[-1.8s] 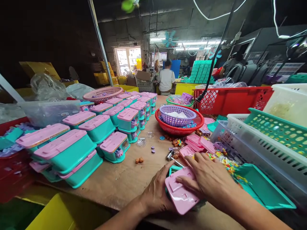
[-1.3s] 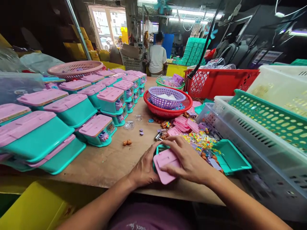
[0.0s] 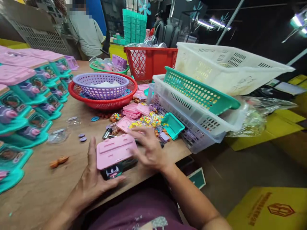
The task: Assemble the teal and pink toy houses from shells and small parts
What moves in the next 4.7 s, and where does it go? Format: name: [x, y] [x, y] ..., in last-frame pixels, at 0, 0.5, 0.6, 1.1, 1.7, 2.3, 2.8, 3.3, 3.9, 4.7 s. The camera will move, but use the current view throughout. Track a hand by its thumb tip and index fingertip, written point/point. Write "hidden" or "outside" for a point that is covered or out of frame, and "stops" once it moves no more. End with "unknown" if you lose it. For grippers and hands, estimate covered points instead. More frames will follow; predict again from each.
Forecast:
pink toy house lid: [117, 151] [107, 140] [105, 140] [107, 148] outside outside outside outside outside outside
teal toy house body with stickers: [119, 167] [116, 153] [115, 153] [112, 163] [2, 161] outside outside outside outside outside
small purple plastic part: [164, 137] [163, 135] [162, 134] [135, 155] hidden hidden hidden hidden [135, 155] [135, 155]
left hand: [121, 169]/[93, 138] [114, 159]/[90, 137] [112, 158]/[91, 138] [113, 170]/[87, 137] outside unknown
right hand: [131, 150]/[130, 131] [163, 138]/[163, 134] [164, 136]/[164, 132] [134, 156]/[132, 147] [8, 155]/[10, 132] outside outside outside outside [14, 183]/[11, 167]

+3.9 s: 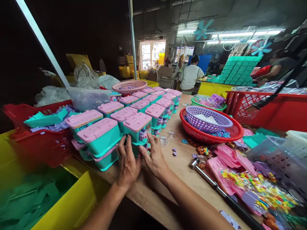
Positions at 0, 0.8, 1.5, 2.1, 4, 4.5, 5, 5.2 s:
teal half shell: outside outside outside outside hidden hidden [275, 202] [280, 205]
teal half shell: hidden hidden hidden hidden hidden [275, 103] [214, 199] [192, 185]
small purple plastic part: [230, 220] [230, 220] [246, 212] [257, 205] hidden [244, 209] stops
left hand: [143, 149]/[130, 135] [146, 156]/[136, 140] [181, 145]/[176, 132] [207, 150]/[205, 143] [267, 130]/[261, 128] [278, 104]/[267, 105] [210, 179]/[224, 175] [185, 171]/[190, 167]
right hand: [142, 147]/[146, 132] [149, 158]/[150, 148] [211, 214]/[214, 183] [269, 207]/[272, 190] unknown

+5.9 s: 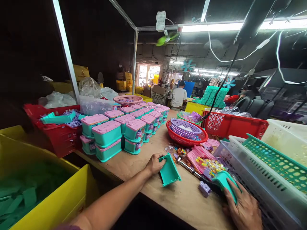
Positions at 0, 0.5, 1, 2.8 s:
teal half shell: [225, 184] [212, 187] [195, 190] [211, 182]
teal half shell: [169, 171] [171, 174] [168, 171] [173, 165]
left hand: [167, 159]/[168, 160] [167, 163]/[169, 165] [161, 159]/[163, 155] [174, 169]/[175, 165]

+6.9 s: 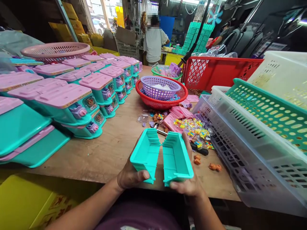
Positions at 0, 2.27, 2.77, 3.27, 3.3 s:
right hand: [171, 185]/[183, 133] [172, 189]/[175, 138] [175, 186]/[185, 135] [163, 190]/[183, 139] [162, 190]/[182, 139]

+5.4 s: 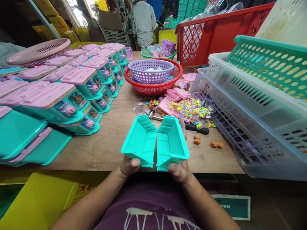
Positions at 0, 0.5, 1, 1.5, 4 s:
teal half shell: [171, 143] [170, 144] [177, 136] [182, 93] [187, 93]
teal half shell: hidden [142, 142] [150, 122] [158, 103] [123, 92]
right hand: [168, 166]/[173, 119] [173, 164]/[179, 126] [190, 148]/[180, 125] [177, 101]/[181, 78] [165, 123]/[165, 119]

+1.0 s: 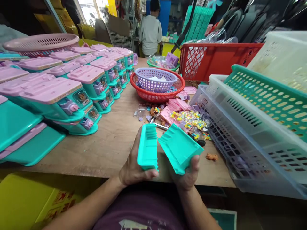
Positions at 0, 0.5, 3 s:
teal half shell: [179, 148] [186, 107] [190, 108]
teal half shell: [154, 132] [164, 114] [132, 100]
right hand: [192, 161]/[181, 137] [179, 114]/[184, 94] [168, 134]/[168, 130]

